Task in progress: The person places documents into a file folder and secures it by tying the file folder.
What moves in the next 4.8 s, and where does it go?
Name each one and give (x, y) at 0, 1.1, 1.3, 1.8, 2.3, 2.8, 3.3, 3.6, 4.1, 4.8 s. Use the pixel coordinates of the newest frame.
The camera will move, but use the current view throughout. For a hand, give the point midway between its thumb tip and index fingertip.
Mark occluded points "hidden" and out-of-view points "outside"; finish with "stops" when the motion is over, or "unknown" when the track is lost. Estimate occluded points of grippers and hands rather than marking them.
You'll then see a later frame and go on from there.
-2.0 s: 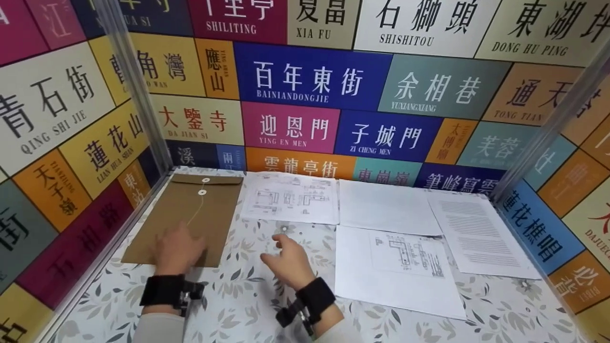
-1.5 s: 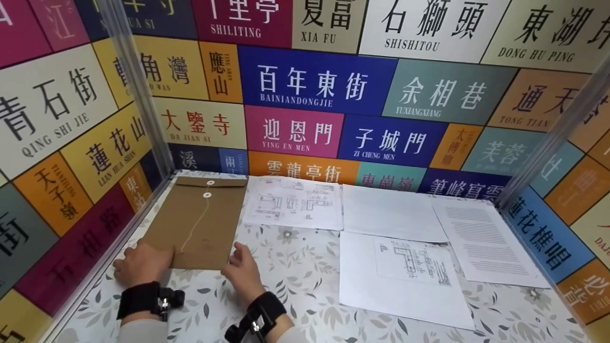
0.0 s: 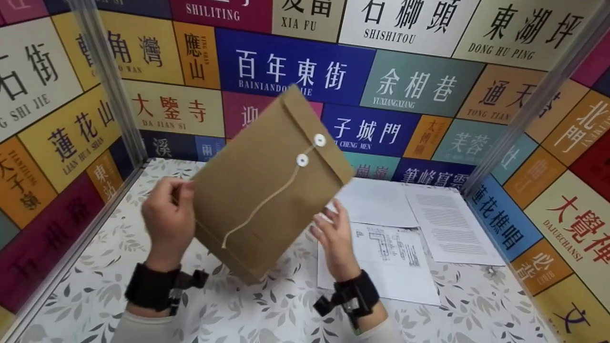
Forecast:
brown string-tie file envelope: (268, 186) (313, 213) (310, 216) (283, 223) (256, 229) (242, 244) (238, 247) (233, 247) (247, 243) (236, 245)
left hand: (195, 182) (253, 182) (246, 180) (217, 179) (272, 200) (297, 235) (282, 233) (284, 236) (290, 228) (283, 234)
right hand: (332, 206) (395, 206) (396, 206) (366, 214) (333, 229) (317, 246) (320, 252) (316, 253) (313, 258) (309, 259)

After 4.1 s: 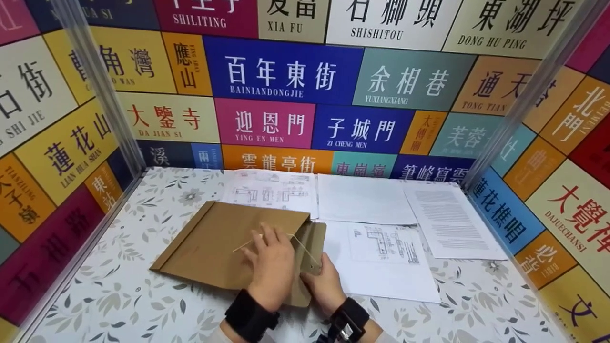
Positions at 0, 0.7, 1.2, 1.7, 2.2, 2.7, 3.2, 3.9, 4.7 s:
brown string-tie file envelope: (243, 248) (233, 250) (229, 250) (218, 250) (220, 255) stops
sheets with a small technical drawing: (375, 259) (375, 259) (375, 259) (375, 259) (375, 259) (375, 259) (373, 260) (369, 262) (381, 246)
left hand: (284, 231) (278, 237) (273, 240) (274, 249) (326, 243) (345, 264) (342, 269) (338, 265) (337, 236)
right hand: (310, 260) (306, 261) (306, 263) (314, 254) (385, 229) (414, 252) (416, 258) (407, 259) (416, 239)

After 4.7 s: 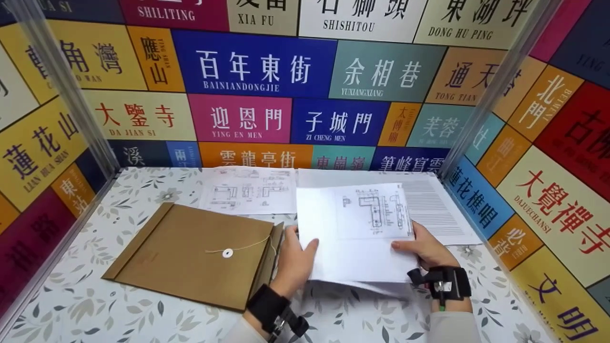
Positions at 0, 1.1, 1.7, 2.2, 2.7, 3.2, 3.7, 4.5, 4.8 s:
sheets with a small technical drawing: (356, 234) (323, 262) (351, 223) (352, 189) (322, 199) (312, 207) (323, 231) (348, 216) (330, 225)
left hand: (316, 228) (312, 232) (287, 204) (305, 211) (277, 207) (261, 192) (278, 199) (262, 243) (256, 262)
right hand: (394, 228) (349, 211) (393, 194) (405, 202) (376, 206) (403, 194) (381, 202) (400, 198) (383, 206)

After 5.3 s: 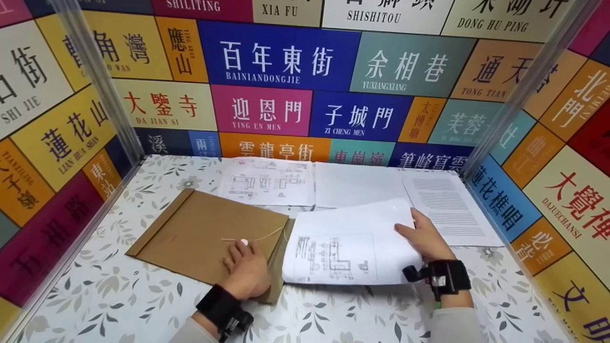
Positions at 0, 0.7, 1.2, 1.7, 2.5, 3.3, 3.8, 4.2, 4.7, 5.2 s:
sheets with a small technical drawing: (352, 246) (347, 229) (340, 241) (339, 243) (329, 240) (300, 243) (282, 244) (273, 251) (266, 249) (251, 248)
left hand: (264, 251) (263, 245) (261, 240) (257, 230) (262, 229) (268, 234) (276, 238) (274, 239) (277, 238) (281, 240)
right hand: (401, 211) (396, 211) (394, 212) (386, 217) (376, 217) (349, 219) (329, 228) (325, 235) (323, 242) (316, 242)

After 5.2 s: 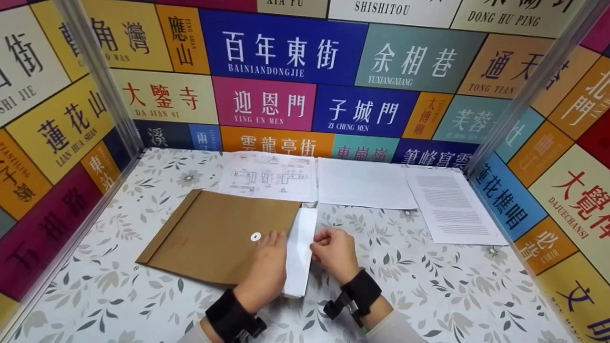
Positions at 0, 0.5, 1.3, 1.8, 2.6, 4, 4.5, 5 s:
left hand: (284, 237) (284, 237) (283, 235) (279, 236) (308, 267) (465, 252) (462, 261) (468, 266)
right hand: (319, 239) (315, 234) (294, 237) (289, 241) (374, 215) (490, 224) (506, 228) (504, 226)

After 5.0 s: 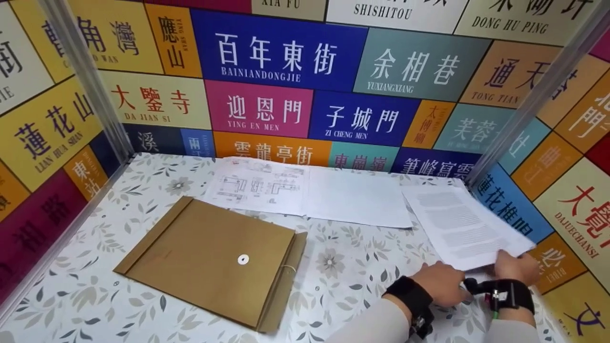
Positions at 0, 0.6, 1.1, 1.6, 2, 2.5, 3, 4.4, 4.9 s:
brown string-tie file envelope: (213, 259) (213, 259) (213, 259) (213, 259) (213, 259) (213, 259) (210, 255) (214, 245) (213, 244)
printed text document: (462, 225) (478, 191) (360, 210) (313, 242) (312, 243) (342, 234) (351, 233) (346, 251) (319, 247)
left hand: (470, 286) (409, 234) (262, 195) (261, 207) (259, 206) (274, 275) (267, 278) (268, 244) (266, 245)
right hand: (508, 242) (530, 208) (420, 202) (376, 220) (380, 233) (405, 223) (413, 219) (401, 226) (375, 229)

